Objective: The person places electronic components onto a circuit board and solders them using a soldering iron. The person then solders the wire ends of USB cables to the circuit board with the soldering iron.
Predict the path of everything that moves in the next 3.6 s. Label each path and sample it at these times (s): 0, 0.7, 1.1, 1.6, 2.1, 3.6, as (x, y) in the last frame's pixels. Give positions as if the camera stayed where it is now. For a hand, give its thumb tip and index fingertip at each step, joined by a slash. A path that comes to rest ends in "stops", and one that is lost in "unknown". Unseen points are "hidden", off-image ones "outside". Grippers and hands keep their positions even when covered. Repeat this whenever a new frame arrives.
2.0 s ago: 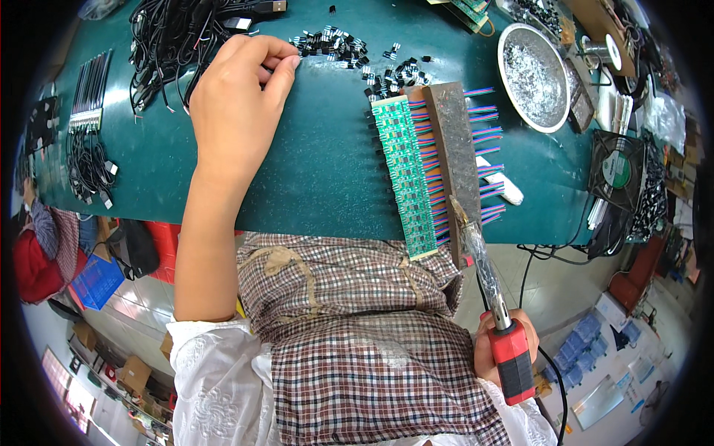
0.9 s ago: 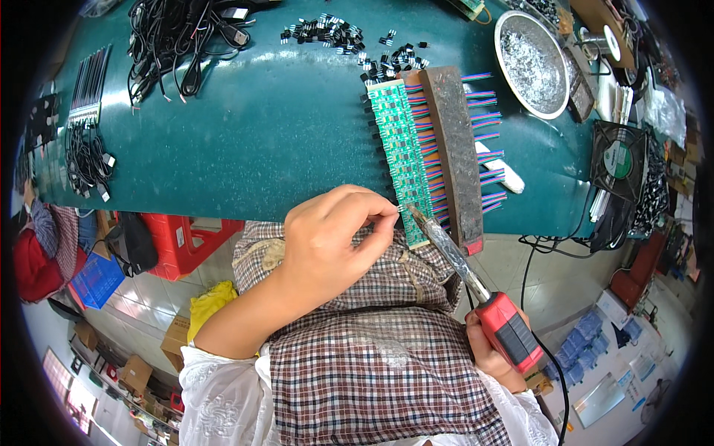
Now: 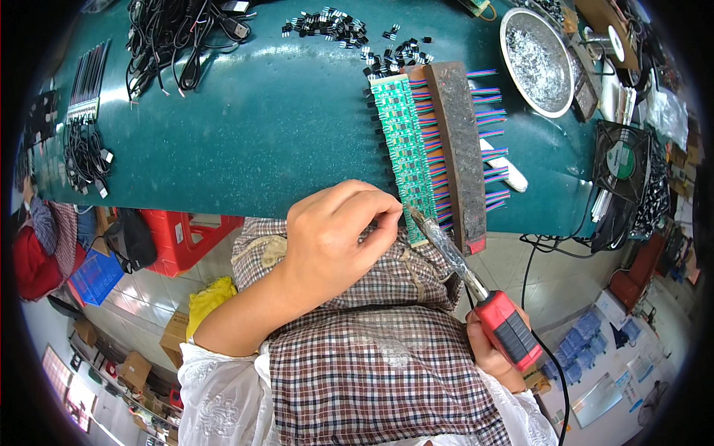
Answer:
small black pin connector: hidden hidden hidden hidden (310, 33) (383, 202)

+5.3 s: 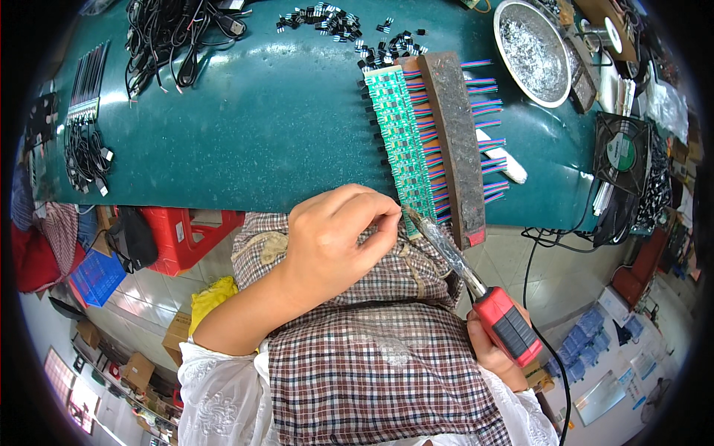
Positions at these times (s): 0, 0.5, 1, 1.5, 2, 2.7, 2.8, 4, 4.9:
red soldering iron gun: (486, 298) (489, 301) (489, 303) (492, 302) (495, 301) (490, 300) (492, 300) (498, 298) (501, 302)
small black pin connector: hidden hidden hidden hidden hidden hidden hidden (320, 53) (377, 162)
left hand: (384, 213)/(387, 208) (384, 213)/(387, 208) (384, 213)/(387, 209) (383, 213)/(387, 209) (383, 213)/(386, 209) (383, 214)/(386, 210) (383, 214)/(386, 210) (318, 64)/(315, 52) (357, 166)/(359, 159)

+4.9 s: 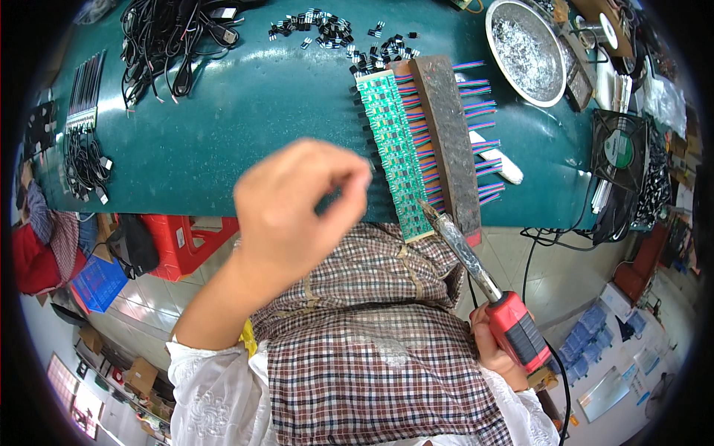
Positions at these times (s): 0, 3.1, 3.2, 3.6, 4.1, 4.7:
red soldering iron gun: (500, 302) (480, 312) (480, 312) (497, 321) (529, 306) (506, 307)
small black pin connector: (370, 167) (400, 223) stops
small black pin connector: hidden hidden hidden hidden (310, 46) (356, 178)
left hand: (351, 171)/(353, 165) (384, 226)/(385, 224) unknown
right hand: (462, 327)/(476, 316) (465, 332)/(477, 323) (465, 332)/(477, 323) (480, 324)/(492, 326) (493, 312)/(505, 312) (466, 332)/(478, 322)

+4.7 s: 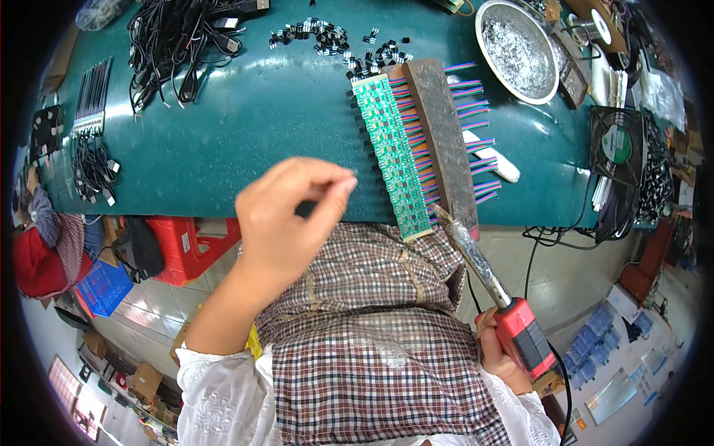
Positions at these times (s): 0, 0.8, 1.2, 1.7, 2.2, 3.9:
red soldering iron gun: (509, 308) (485, 311) (483, 309) (485, 313) (488, 317) (527, 308)
small black pin connector: (355, 178) (400, 232) stops
left hand: (343, 180)/(341, 174) (387, 235)/(388, 232) stops
right hand: (469, 333)/(481, 323) (468, 330)/(477, 322) (469, 331)/(476, 322) (469, 332)/(479, 326) (470, 336)/(480, 328) (488, 323)/(495, 321)

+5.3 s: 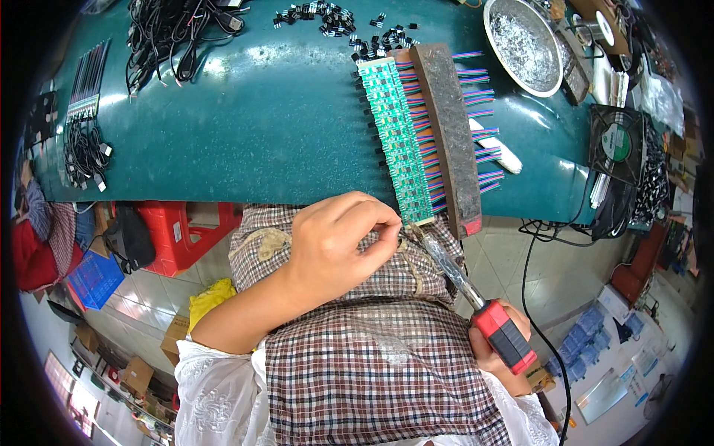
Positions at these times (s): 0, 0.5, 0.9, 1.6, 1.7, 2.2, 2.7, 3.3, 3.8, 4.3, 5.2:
red soldering iron gun: (483, 310) (494, 311) (521, 300) (635, 281) (653, 285) (676, 274) (663, 269) (637, 249) (479, 23) (483, 23) (494, 22)
coiled black USB cable: hidden hidden hidden hidden hidden (159, 77) (158, 71) (245, 92) (267, 93) (280, 96) (286, 102)
left hand: (387, 223)/(387, 220) (387, 222)/(387, 221) (387, 224)/(386, 221) (349, 221)/(338, 221) (338, 222)/(326, 221) (178, 127)/(174, 116) (167, 72)/(165, 46) (314, 132)/(304, 122) (342, 162)/(332, 158) (351, 172)/(338, 165) (353, 159)/(339, 155)
right hand: (467, 329)/(478, 321) (473, 322)/(484, 317) (482, 316)/(492, 317) (572, 296)/(575, 285) (581, 298)/(585, 287) (590, 294)/(603, 282) (575, 290)/(593, 271) (511, 285)/(536, 260) (384, 184)/(456, 107) (378, 172)/(445, 106) (385, 156)/(460, 97)

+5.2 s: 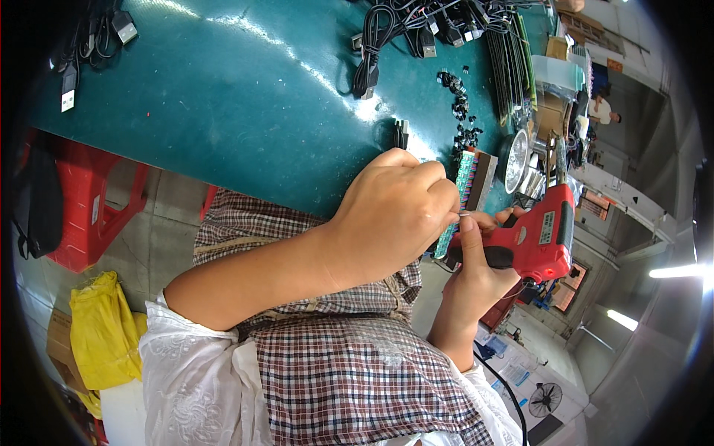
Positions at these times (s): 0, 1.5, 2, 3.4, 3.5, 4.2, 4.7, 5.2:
red soldering iron gun: (557, 198) (554, 224) (543, 252) (488, 251) (488, 251) (474, 256) (490, 254) (504, 251)
coiled black USB cable: (393, 136) (394, 130) (402, 97) (402, 88) (403, 89) (403, 92) (401, 94) (398, 104)
left hand: (448, 216)/(444, 211) (449, 198)/(446, 195) (458, 160)/(462, 159) (449, 152)/(455, 151) (449, 153)/(455, 151) (445, 160)/(454, 159) (443, 160)/(452, 159) (441, 166)/(453, 162)
right hand: (464, 220)/(512, 205) (478, 244)/(512, 227) (511, 292)/(516, 254) (465, 275)/(467, 277) (465, 275)/(467, 276) (445, 289)/(451, 272) (467, 276)/(468, 276) (484, 270)/(481, 268)

